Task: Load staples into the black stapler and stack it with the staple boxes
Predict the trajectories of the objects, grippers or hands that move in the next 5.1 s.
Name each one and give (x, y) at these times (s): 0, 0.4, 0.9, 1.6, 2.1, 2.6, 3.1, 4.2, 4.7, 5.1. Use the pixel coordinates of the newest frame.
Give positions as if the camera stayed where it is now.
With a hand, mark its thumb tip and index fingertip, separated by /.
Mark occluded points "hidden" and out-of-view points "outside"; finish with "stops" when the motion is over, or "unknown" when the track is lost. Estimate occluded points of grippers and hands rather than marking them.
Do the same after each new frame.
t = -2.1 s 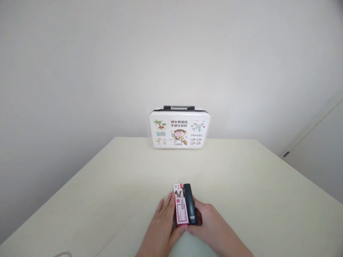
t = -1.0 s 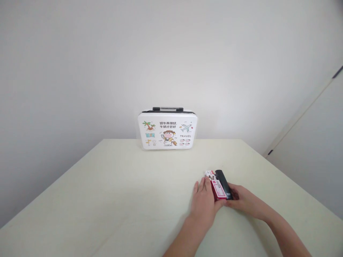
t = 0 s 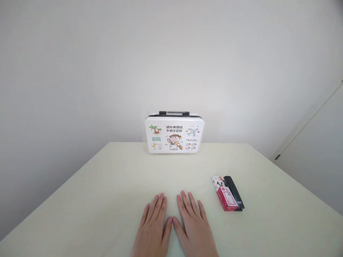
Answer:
black stapler: (234, 193) (234, 193) (234, 193) (234, 193) (234, 193) (231, 191) (178, 204) (188, 206) (187, 209) (175, 210)
small white box with a black picture: (218, 182) (218, 182) (218, 182) (218, 182) (218, 182) (217, 180) (167, 188) (164, 191) (162, 187) (160, 187)
pink and white staple box: (228, 198) (228, 198) (228, 198) (228, 198) (228, 198) (225, 195) (170, 210) (127, 219) stops
red and white staple box: hidden hidden hidden hidden hidden hidden hidden (162, 221) (162, 218) (166, 240)
right hand: (176, 217)/(177, 196) (176, 217)/(177, 196) (178, 217)/(178, 196) (178, 217)/(178, 196) (189, 211)/(190, 190) (236, 190)/(234, 182) (180, 205)/(181, 189) (188, 205)/(190, 191) (189, 217)/(186, 199) (173, 214)/(169, 200)

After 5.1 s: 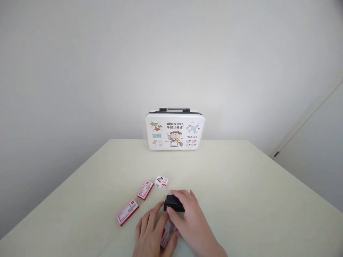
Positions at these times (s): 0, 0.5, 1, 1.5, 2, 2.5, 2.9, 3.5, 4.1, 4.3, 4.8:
black stapler: (176, 204) (172, 205) (172, 203) (184, 202) stops
red and white staple box: (167, 233) (167, 232) (167, 229) (166, 227) (171, 222) (178, 224) (178, 218) (169, 223) (161, 225) (167, 223) (174, 220)
left hand: (169, 230)/(168, 212) (165, 242)/(168, 211) (164, 236)/(167, 211) (154, 237)/(158, 220) (159, 229)/(163, 216) (159, 233)/(162, 221) (161, 232)/(164, 212) (160, 231)/(165, 212) (158, 231)/(165, 213) (159, 231)/(163, 214) (163, 222)/(162, 226)
right hand: (174, 208)/(169, 194) (199, 190)/(195, 191) (166, 197)/(167, 194) (220, 199)/(217, 195) (180, 213)/(181, 223) (184, 219)/(187, 229) (188, 211)/(191, 218) (166, 205)/(165, 205) (165, 226)/(162, 229) (172, 228)/(168, 227) (186, 224)/(188, 232)

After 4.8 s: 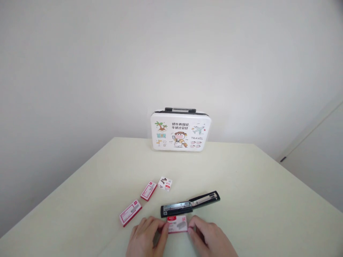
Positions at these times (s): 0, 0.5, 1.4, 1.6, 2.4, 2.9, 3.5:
black stapler: (189, 206) (183, 205) (180, 200) (179, 200) (173, 194) (159, 203) (128, 202)
small white box with a black picture: (165, 183) (165, 183) (165, 183) (165, 183) (161, 186) (153, 189) (121, 190)
pink and white staple box: (148, 190) (148, 190) (148, 190) (148, 190) (152, 190) (145, 188) (113, 191)
red and white staple box: (177, 224) (178, 224) (137, 223) (140, 219) (157, 211) (151, 208) (114, 209)
left hand: (167, 226)/(165, 230) (176, 233)/(172, 210) (139, 223)/(133, 212) (145, 215)/(143, 195) (162, 208)/(152, 189) (150, 206)/(152, 187) (116, 204)/(117, 187)
right hand: (190, 229)/(193, 237) (195, 196)/(194, 193) (184, 205)/(182, 202) (184, 205)/(183, 202) (170, 190)/(175, 187) (160, 198)/(162, 201) (153, 193)/(156, 183)

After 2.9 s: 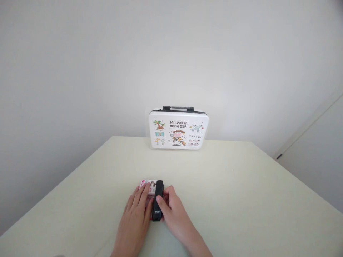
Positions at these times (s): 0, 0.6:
black stapler: (158, 200) (127, 199)
small white box with a black picture: (152, 187) (120, 188)
pink and white staple box: (144, 186) (112, 189)
red and white staple box: (150, 206) (113, 207)
left hand: (149, 203)/(151, 185) (115, 201)/(116, 185)
right hand: (159, 195)/(160, 198) (151, 190)/(154, 181)

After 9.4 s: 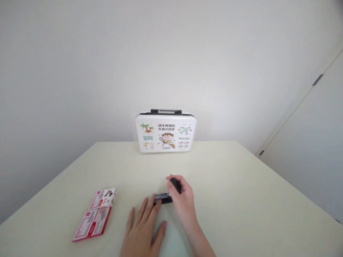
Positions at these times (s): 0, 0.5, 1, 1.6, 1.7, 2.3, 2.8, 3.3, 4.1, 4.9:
black stapler: (168, 196) (176, 194) stops
red and white staple box: (100, 221) (101, 219) (134, 221) (177, 223) (172, 225) (173, 225) (173, 226) (169, 231) stops
strip of silver staples: hidden hidden hidden (168, 222) (168, 222) (176, 215) (172, 216) (168, 216) (171, 213) (175, 212)
left hand: (160, 224)/(162, 202) (121, 223)/(114, 206) unknown
right hand: (172, 185)/(171, 183) (215, 198)/(218, 191) (174, 219)/(171, 226) (185, 214)/(185, 216) (179, 218)/(176, 219) (184, 217)/(181, 219) (184, 234)/(181, 227) (167, 220)/(165, 222) (173, 218)/(170, 214) (180, 214)/(180, 215)

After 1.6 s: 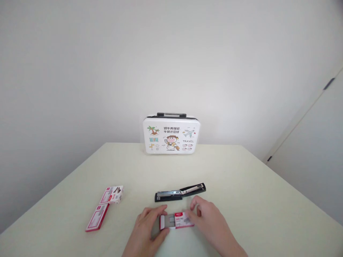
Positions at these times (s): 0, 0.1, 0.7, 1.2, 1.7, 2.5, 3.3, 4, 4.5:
red and white staple box: (181, 220) (176, 221) (177, 220) (176, 221) (173, 225) stops
strip of silver staples: (171, 220) (171, 220) (179, 214) (175, 214) (172, 214) (175, 211) (178, 210) (178, 216) (180, 212)
left hand: (163, 227)/(168, 207) (163, 227)/(167, 207) (163, 228)/(167, 207) (166, 219)/(168, 217) (163, 206)/(166, 199) (163, 208)/(165, 197) (163, 207)/(165, 197) (163, 208)/(164, 198) (163, 209)/(165, 201)
right hand: (188, 213)/(189, 215) (183, 216)/(179, 217) (187, 215)/(184, 217) (187, 232)/(184, 225) (171, 217)/(169, 219) (176, 216)/(173, 212) (183, 212)/(183, 214) (180, 214)/(178, 218) (181, 215)/(177, 217)

